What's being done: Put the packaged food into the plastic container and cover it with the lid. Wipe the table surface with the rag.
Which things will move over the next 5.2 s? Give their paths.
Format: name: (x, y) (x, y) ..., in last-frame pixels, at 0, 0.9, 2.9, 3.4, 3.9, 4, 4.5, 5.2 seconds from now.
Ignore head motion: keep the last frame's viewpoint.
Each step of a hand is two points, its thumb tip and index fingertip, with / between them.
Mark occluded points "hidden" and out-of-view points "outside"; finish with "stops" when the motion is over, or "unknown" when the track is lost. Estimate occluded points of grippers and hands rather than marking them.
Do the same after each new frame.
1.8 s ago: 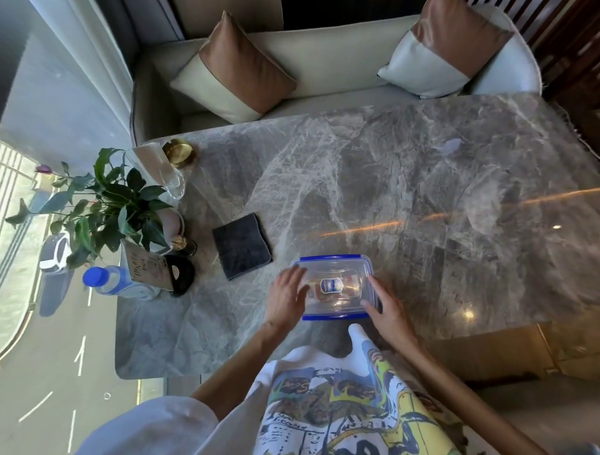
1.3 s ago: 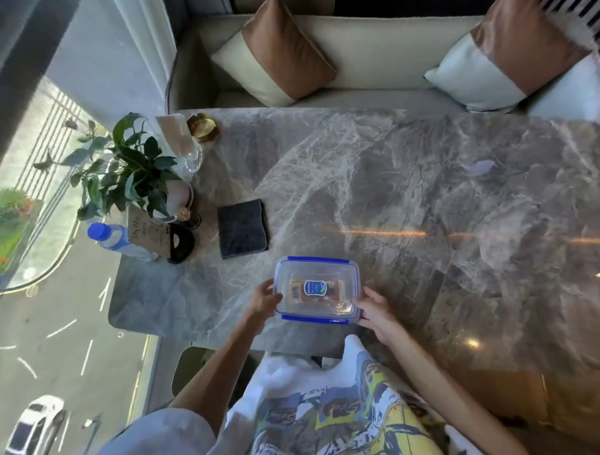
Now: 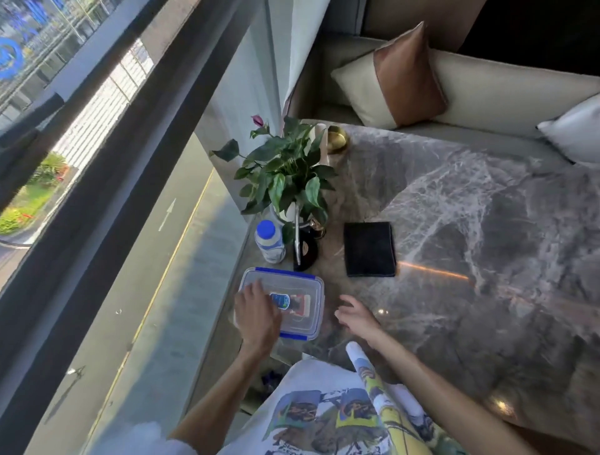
dark folded rag: (369, 249) (368, 246) outside outside outside outside outside outside
left hand: (268, 302)/(261, 288) (357, 244)/(348, 251) outside outside outside outside (588, 239)/(564, 219) (583, 242)/(566, 219)
right hand: (335, 313)/(340, 298) (385, 265)/(380, 250) unknown

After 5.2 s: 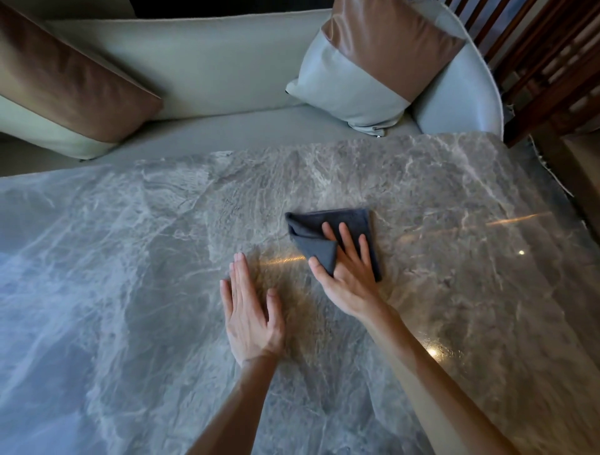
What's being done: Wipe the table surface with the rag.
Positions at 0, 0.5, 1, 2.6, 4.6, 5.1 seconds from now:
dark folded rag: (336, 242) (329, 248) (371, 231) (428, 273) hidden hidden
right hand: (311, 260)/(315, 229) (287, 256)/(301, 223) (333, 228)/(349, 200) (388, 269)/(405, 240) unknown

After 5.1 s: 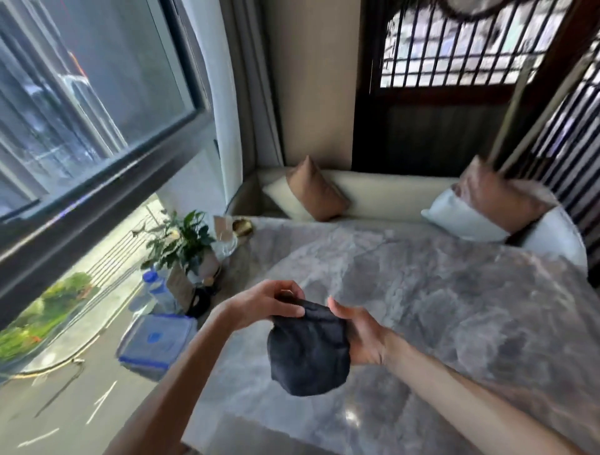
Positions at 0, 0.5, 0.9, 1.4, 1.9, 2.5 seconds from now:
dark folded rag: (308, 349) (267, 247) (240, 252) (244, 226) (242, 280) (239, 286)
left hand: (303, 313)/(302, 304) (259, 230)/(257, 224) (227, 242)/(237, 235) (229, 225)/(235, 222) (228, 296)/(231, 298) (222, 317)/(231, 293)
right hand: (314, 309)/(289, 322) (279, 236)/(270, 234) (244, 242)/(246, 249) (246, 223)/(242, 220) (241, 312)/(242, 300) (225, 332)/(240, 316)

